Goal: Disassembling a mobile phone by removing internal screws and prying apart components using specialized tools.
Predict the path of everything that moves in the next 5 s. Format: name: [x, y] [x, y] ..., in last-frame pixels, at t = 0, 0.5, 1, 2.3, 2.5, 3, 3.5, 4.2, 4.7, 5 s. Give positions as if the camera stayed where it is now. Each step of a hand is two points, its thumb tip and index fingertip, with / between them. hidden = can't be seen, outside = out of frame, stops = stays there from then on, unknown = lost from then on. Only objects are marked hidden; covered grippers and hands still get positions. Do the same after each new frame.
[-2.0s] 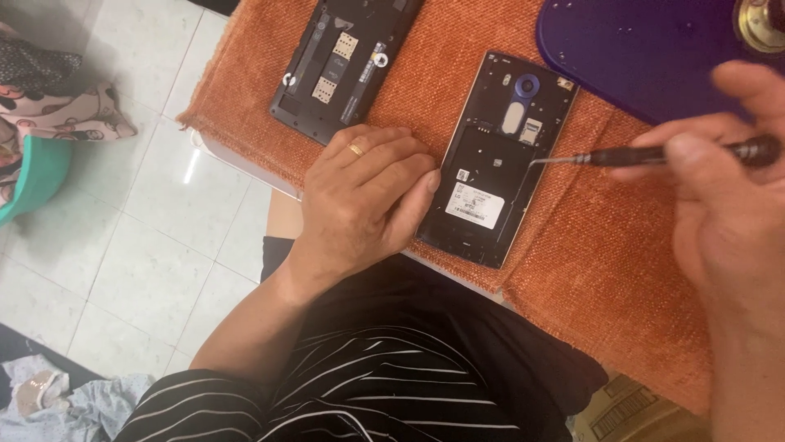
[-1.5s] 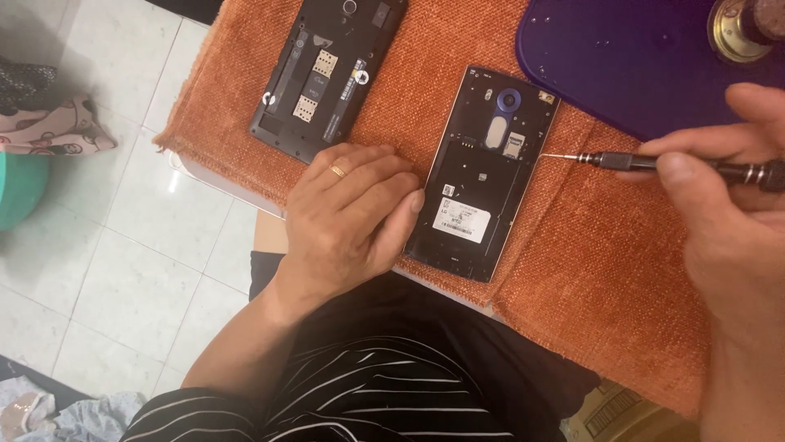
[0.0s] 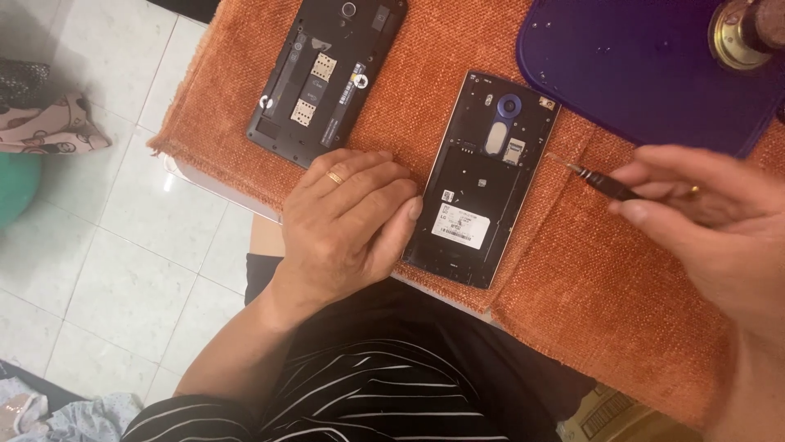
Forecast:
black precision screwdriver: [628, 195] [614, 200] [613, 201] [615, 204] [614, 204] [612, 203] [611, 203] [634, 195] [566, 168] [569, 166]
right hand: [623, 209]/[636, 155] [601, 203]/[609, 167] [600, 194]/[601, 178] [613, 194]/[604, 184] [615, 192]/[603, 181] [613, 194]/[599, 182] [607, 196]/[601, 181] [632, 196]/[627, 177] [572, 167]/[575, 148] [577, 164]/[583, 147]

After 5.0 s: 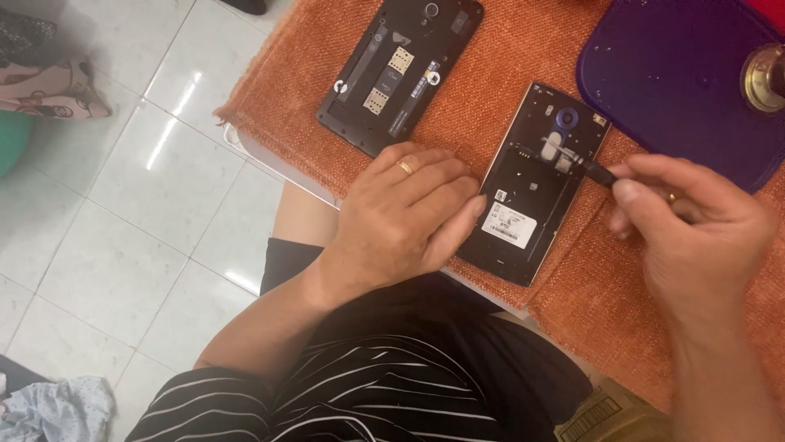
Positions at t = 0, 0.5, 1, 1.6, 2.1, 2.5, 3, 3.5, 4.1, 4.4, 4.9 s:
black precision screwdriver: [610, 180] [607, 192] [607, 195] [601, 199] [602, 201] [597, 204] [594, 208] [597, 205] [613, 200] stops
right hand: [617, 179]/[626, 164] [614, 189]/[626, 172] [611, 191]/[615, 178] [598, 194]/[596, 191] [604, 198]/[600, 193] [596, 205]/[593, 191] [590, 212]/[589, 195] [595, 207]/[590, 188] [612, 192]/[606, 186] [606, 189]/[602, 185] [605, 185]/[603, 184]

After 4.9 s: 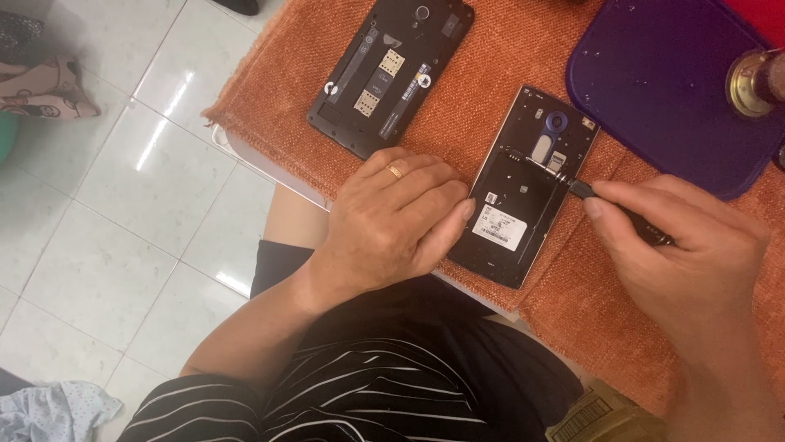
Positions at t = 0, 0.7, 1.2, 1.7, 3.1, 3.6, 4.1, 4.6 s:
black precision screwdriver: [599, 199] [593, 198] [593, 194] [583, 174] [557, 151] [548, 145] [551, 141] [597, 139]
left hand: [472, 198]/[462, 196] [470, 197]/[461, 197] [471, 200]/[463, 196] [468, 201]/[460, 199] [461, 215]/[453, 215] [470, 218]/[464, 206] stops
right hand: [595, 188]/[593, 187] [590, 185]/[589, 187] [591, 185]/[584, 187] [588, 179]/[596, 191] [558, 164]/[612, 154] [546, 160]/[593, 158] [558, 164]/[540, 155] [562, 143]/[564, 128]

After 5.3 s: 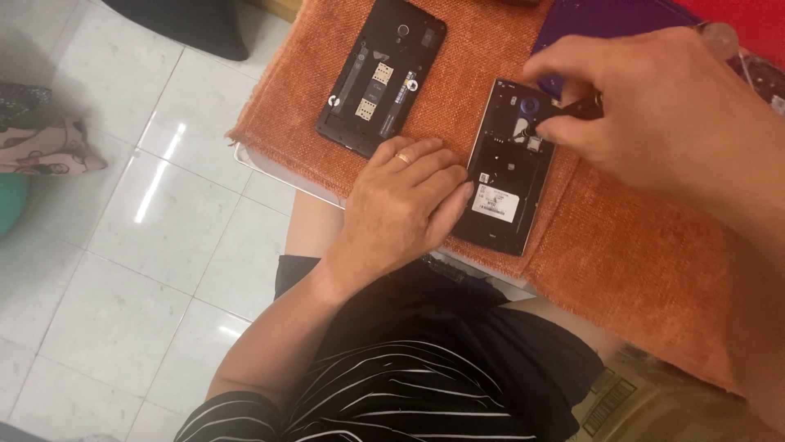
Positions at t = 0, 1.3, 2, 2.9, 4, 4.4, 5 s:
black precision screwdriver: [564, 114] [566, 118] [568, 125] [576, 102] [575, 110] [578, 105] [572, 123]
right hand: [546, 124]/[530, 77] [552, 123]/[518, 94] [547, 130]/[512, 96] [539, 99]/[528, 55] [533, 101]/[532, 63] [531, 84]/[535, 50] [555, 127]/[508, 66]

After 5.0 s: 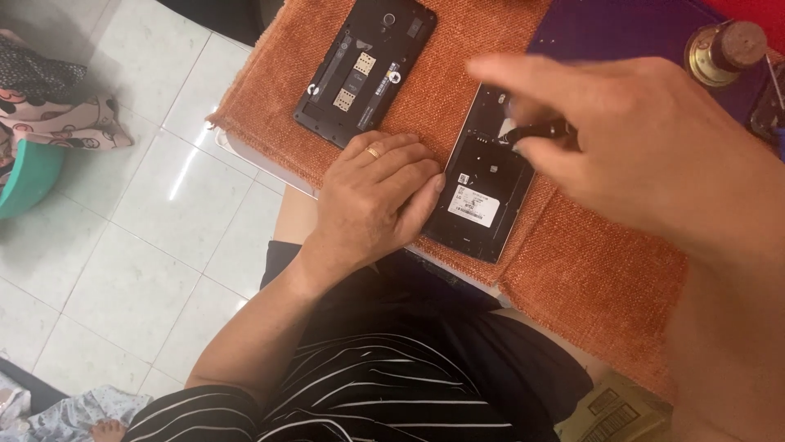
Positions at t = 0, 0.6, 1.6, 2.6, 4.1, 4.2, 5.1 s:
black precision screwdriver: [543, 129] [529, 90] [539, 98] [548, 97] hidden hidden [550, 96]
left hand: [442, 171]/[438, 170] [442, 174]/[437, 172] [450, 184]/[447, 174] [451, 188]/[450, 178] [446, 199]/[443, 185] [448, 200]/[445, 186] [453, 184]/[446, 178]
right hand: [526, 132]/[477, 63] [503, 100]/[513, 56] [512, 102]/[495, 67] [521, 99]/[500, 67] unknown

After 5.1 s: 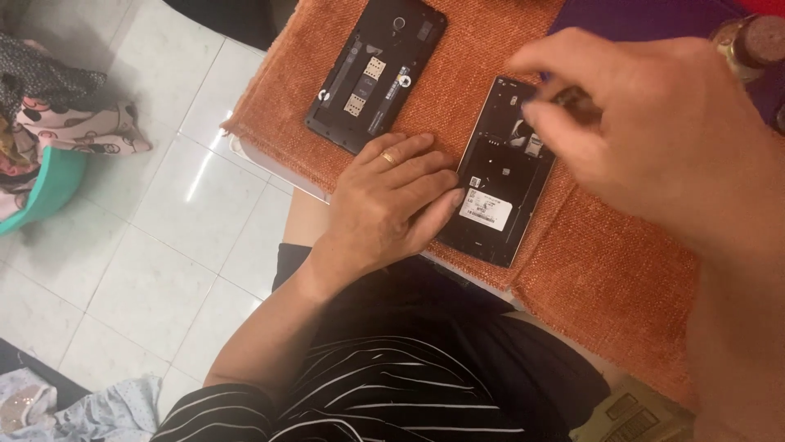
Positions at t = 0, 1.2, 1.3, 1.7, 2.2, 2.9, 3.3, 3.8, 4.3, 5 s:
black precision screwdriver: [564, 98] [571, 99] [572, 99] [566, 110] [582, 95] [572, 105] [564, 116] [580, 101] [568, 108] [564, 104]
left hand: [464, 188]/[457, 182] [433, 170]/[442, 154] [432, 171]/[441, 155] [416, 176]/[428, 159] [433, 221]/[435, 207] [434, 263]/[437, 216] [432, 251]/[438, 215] stops
right hand: [538, 106]/[517, 74] [538, 93]/[521, 80] [548, 93]/[527, 86] [540, 99]/[506, 80] [546, 102]/[527, 63] [551, 113]/[521, 68] [549, 117]/[510, 75] [540, 106]/[524, 70] [545, 105]/[518, 62] [546, 95]/[514, 74]

